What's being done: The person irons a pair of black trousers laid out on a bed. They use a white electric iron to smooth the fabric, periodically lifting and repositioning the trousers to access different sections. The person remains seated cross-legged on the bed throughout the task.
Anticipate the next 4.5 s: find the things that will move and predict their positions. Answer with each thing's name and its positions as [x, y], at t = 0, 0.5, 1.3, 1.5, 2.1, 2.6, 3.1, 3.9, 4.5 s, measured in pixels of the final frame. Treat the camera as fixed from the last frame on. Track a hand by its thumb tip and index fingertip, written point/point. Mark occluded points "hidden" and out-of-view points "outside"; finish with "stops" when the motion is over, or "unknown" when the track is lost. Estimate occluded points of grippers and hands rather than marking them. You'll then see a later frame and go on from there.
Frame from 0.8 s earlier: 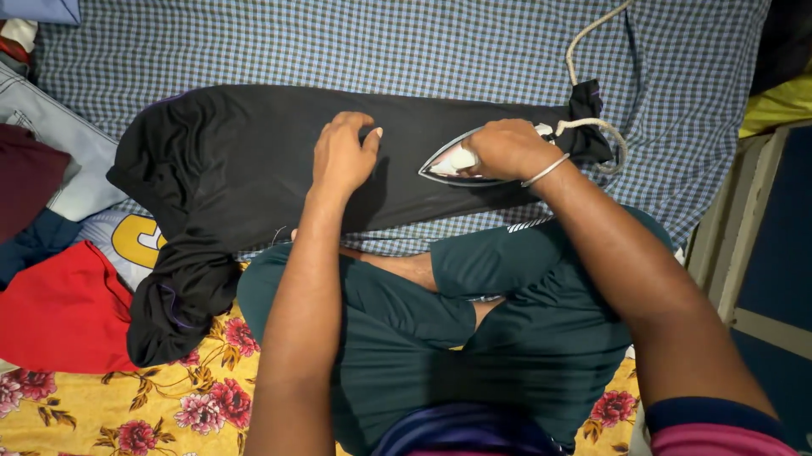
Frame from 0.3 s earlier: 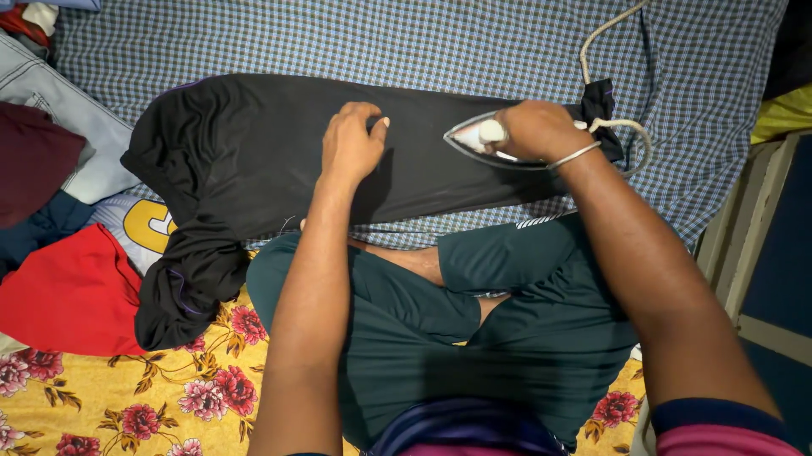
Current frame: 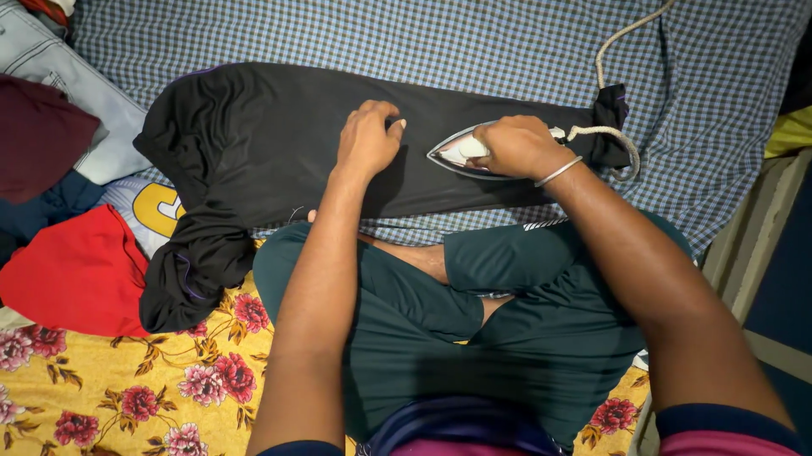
white electric iron: [487, 151] [489, 151] [497, 137] [504, 133] [472, 164] [473, 154] [491, 144] [548, 140] [758, 59]
left hand: [400, 125]/[394, 113] [399, 127]/[394, 115] [399, 133]/[394, 119] [399, 134]/[392, 118] [395, 129]/[388, 114] [384, 118]/[375, 107] [368, 108]/[361, 101] [381, 118]/[372, 108] [542, 205]/[535, 156]
right hand: [471, 166]/[485, 146] [473, 157]/[487, 141] [479, 127]/[503, 112] [484, 122]/[510, 108] [457, 179]/[466, 158] [454, 152]/[476, 134] [471, 140]/[492, 125] [544, 137]/[543, 118] [785, 28]/outside

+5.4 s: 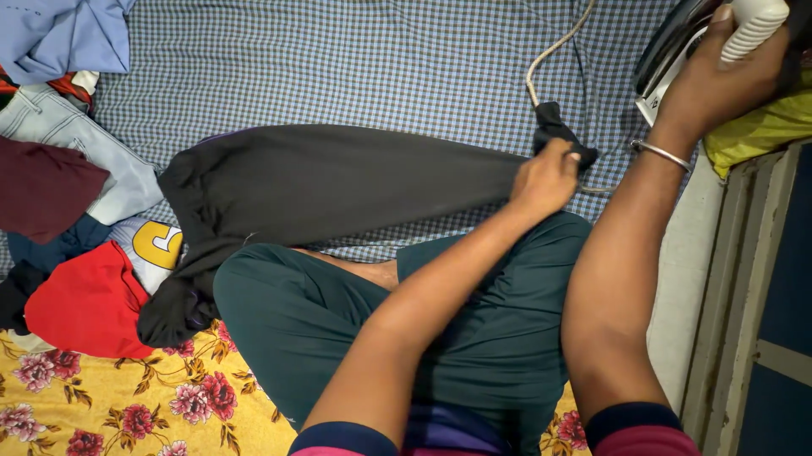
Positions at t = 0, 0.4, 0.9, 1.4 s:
white electric iron: [698, 51] [717, 41] [503, 56] [427, 158]
black trousers: [332, 184] [357, 185] [346, 184] [346, 184]
left hand: [574, 154]/[568, 145] [631, 179]/[632, 164] [452, 233]/[453, 213] [306, 152]/[282, 130]
right hand: [724, 8]/[748, 12] [729, 18]/[759, 8] [504, 76]/[511, 59] [430, 169]/[425, 155]

